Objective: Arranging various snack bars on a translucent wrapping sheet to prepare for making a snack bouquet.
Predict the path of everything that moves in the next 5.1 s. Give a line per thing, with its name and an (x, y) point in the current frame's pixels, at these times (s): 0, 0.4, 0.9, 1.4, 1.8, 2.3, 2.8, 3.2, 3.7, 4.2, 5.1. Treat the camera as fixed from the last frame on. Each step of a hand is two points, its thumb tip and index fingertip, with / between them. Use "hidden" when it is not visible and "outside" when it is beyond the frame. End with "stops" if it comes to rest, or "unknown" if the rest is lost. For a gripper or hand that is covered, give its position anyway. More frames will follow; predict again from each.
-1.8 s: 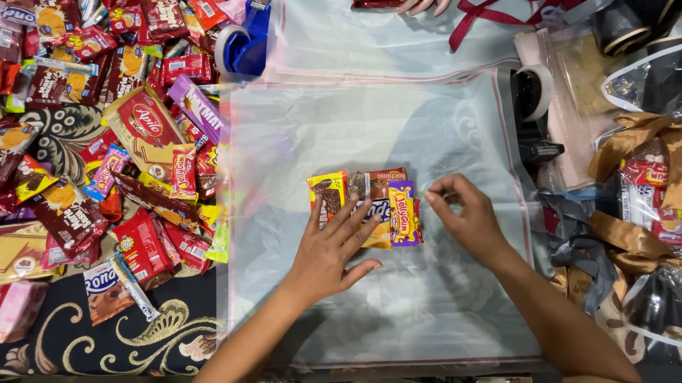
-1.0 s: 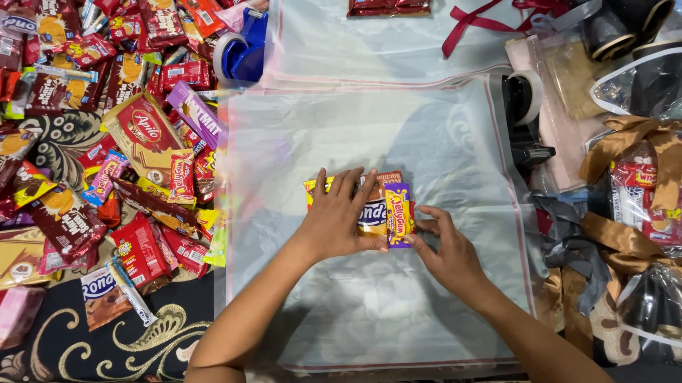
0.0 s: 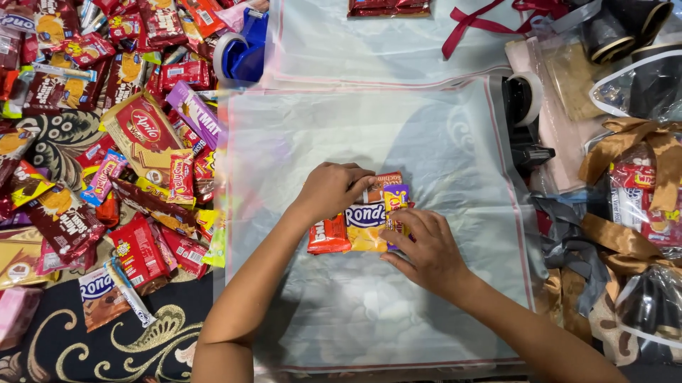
strip of clear tape: hidden hidden hidden hidden (558, 173) (558, 221) (549, 223) (546, 222) (482, 196) (364, 188) (353, 187)
left hand: (375, 177)/(373, 176) (378, 175)/(380, 160) (519, 276)/(529, 266) (536, 214)/(549, 205) (525, 180)/(536, 170) (534, 163)/(543, 168) (542, 169)/(542, 169) (539, 171)/(538, 171) (437, 162)/(448, 149) (286, 219)/(289, 183) (275, 219)/(296, 190)
right hand: (384, 253)/(381, 234) (481, 201)/(483, 196) (543, 132)/(540, 146) (544, 135)/(541, 142) (568, 183)/(559, 190) (582, 270)/(576, 275) (561, 276)/(554, 276) (552, 276)/(548, 275) (518, 254)/(512, 246) (427, 189)/(435, 178) (413, 187)/(419, 181)

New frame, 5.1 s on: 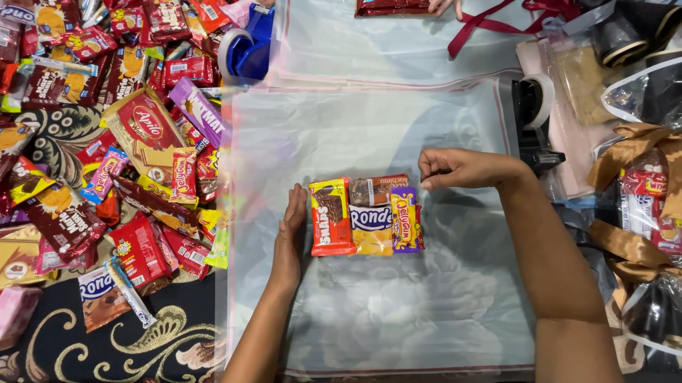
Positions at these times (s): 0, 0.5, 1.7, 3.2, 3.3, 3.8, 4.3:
strip of clear tape: (362, 186) (368, 183) (362, 187) (405, 218) stops
left hand: (284, 218)/(305, 189) (285, 221)/(309, 187) (278, 221)/(300, 185) (402, 160)/(408, 157) (405, 160)/(410, 158) (400, 158)/(405, 161) (400, 159)/(404, 162)
right hand: (423, 187)/(428, 180) (427, 184)/(430, 179) (429, 192)/(431, 187) (402, 284)/(420, 287) (403, 284)/(420, 287) (405, 283)/(422, 286) (408, 281)/(423, 284)

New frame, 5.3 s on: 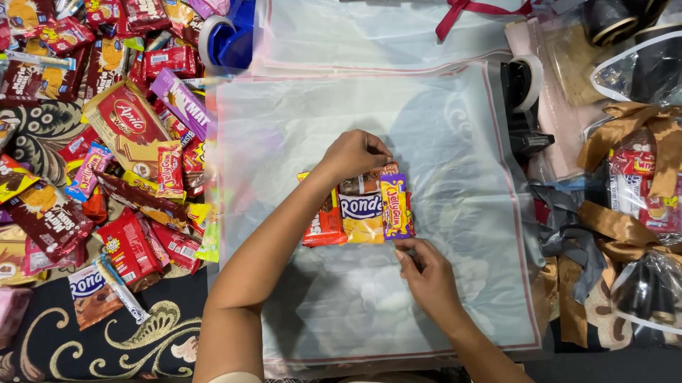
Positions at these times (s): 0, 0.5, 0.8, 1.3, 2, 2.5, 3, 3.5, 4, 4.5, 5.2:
strip of clear tape: hidden hidden hidden hidden hidden hidden (561, 181) (555, 210) (543, 216) (403, 206) (359, 205)
left hand: (388, 158)/(389, 162) (386, 164)/(389, 163) (385, 162)/(387, 166) (398, 140)/(392, 151) (540, 258)/(546, 241) (519, 224)/(536, 209) (525, 167)/(537, 170) (548, 153)/(546, 156) (547, 157)/(548, 162) (400, 141)/(398, 149) (350, 157)/(359, 143)
right hand: (398, 254)/(395, 246) (398, 256)/(398, 245) (396, 259)/(395, 244) (459, 235)/(457, 228) (535, 118)/(531, 129) (545, 116)/(545, 126) (573, 214)/(567, 219) (570, 270)/(564, 268) (541, 277)/(533, 278) (412, 274)/(408, 269) (364, 269)/(363, 262)

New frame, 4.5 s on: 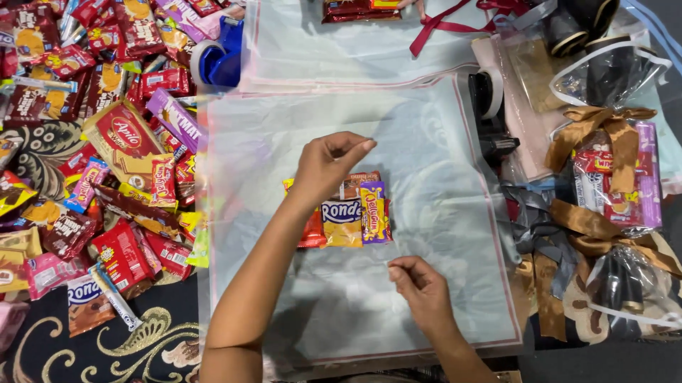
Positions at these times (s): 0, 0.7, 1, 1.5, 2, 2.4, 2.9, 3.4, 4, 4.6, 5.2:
strip of clear tape: (380, 205) (341, 207) (340, 209) (341, 209) (341, 210) (343, 210) hidden hidden hidden hidden hidden
left hand: (372, 144)/(372, 151) (329, 161)/(338, 148) (332, 159)/(338, 151) (332, 165)/(336, 154) (332, 166)/(335, 155) (335, 162)/(338, 154) (329, 147)/(331, 157) (326, 147)/(333, 164) (305, 142)/(310, 133) (297, 183)/(298, 156) (303, 186)/(301, 158)
right hand: (394, 271)/(391, 268) (349, 269)/(348, 263) (344, 271)/(344, 263) (345, 255)/(346, 254) (350, 251)/(353, 255) (345, 261)/(360, 267) (326, 207)/(324, 180) (329, 208)/(326, 176) (328, 208)/(330, 175) (322, 209)/(326, 174) (323, 209)/(322, 166)

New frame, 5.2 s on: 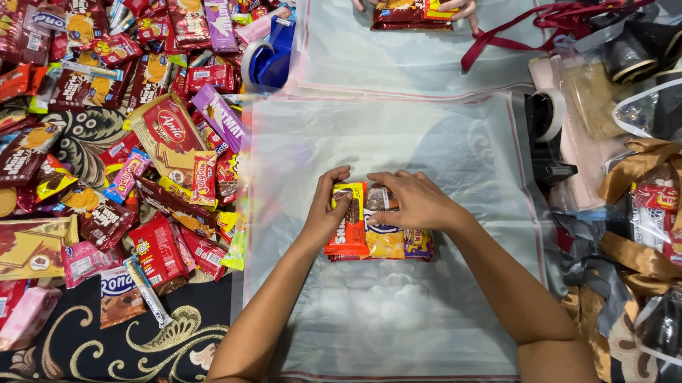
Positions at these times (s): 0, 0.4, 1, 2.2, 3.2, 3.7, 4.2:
strip of clear tape: hidden hidden hidden hidden (566, 198) (499, 197) (344, 192)
left hand: (349, 195)/(349, 167) (349, 194)/(350, 174) (333, 190)/(337, 167) (323, 189)/(334, 173) (332, 194)/(340, 177) (332, 195)/(340, 178) (316, 187)/(347, 176)
right hand: (369, 221)/(369, 176) (375, 212)/(379, 155) (579, 143)/(578, 154) (559, 133)/(564, 151) (581, 219)/(576, 218) (511, 193)/(508, 202) (352, 195)/(360, 204)

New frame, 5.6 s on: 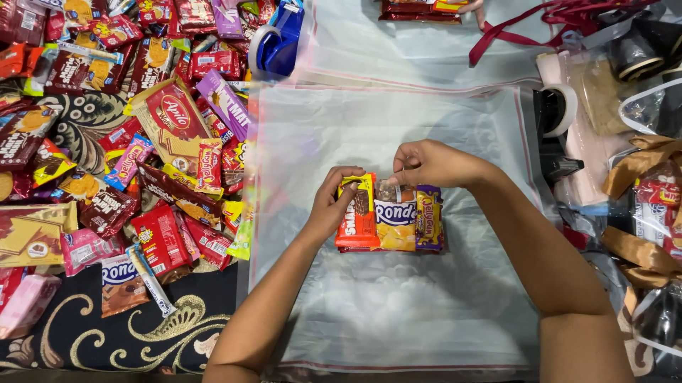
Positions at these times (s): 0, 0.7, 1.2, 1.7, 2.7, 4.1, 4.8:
left hand: (354, 183)/(362, 171) (356, 182)/(365, 171) (358, 183)/(367, 174) (361, 184)/(368, 173) (356, 179)/(369, 172) (330, 176)/(348, 153) (361, 202)/(365, 171)
right hand: (389, 189)/(394, 181) (399, 188)/(401, 175) (402, 187)/(405, 172) (401, 190)/(406, 177) (407, 189)/(413, 184) (462, 170)/(443, 158) (432, 210)/(440, 175)

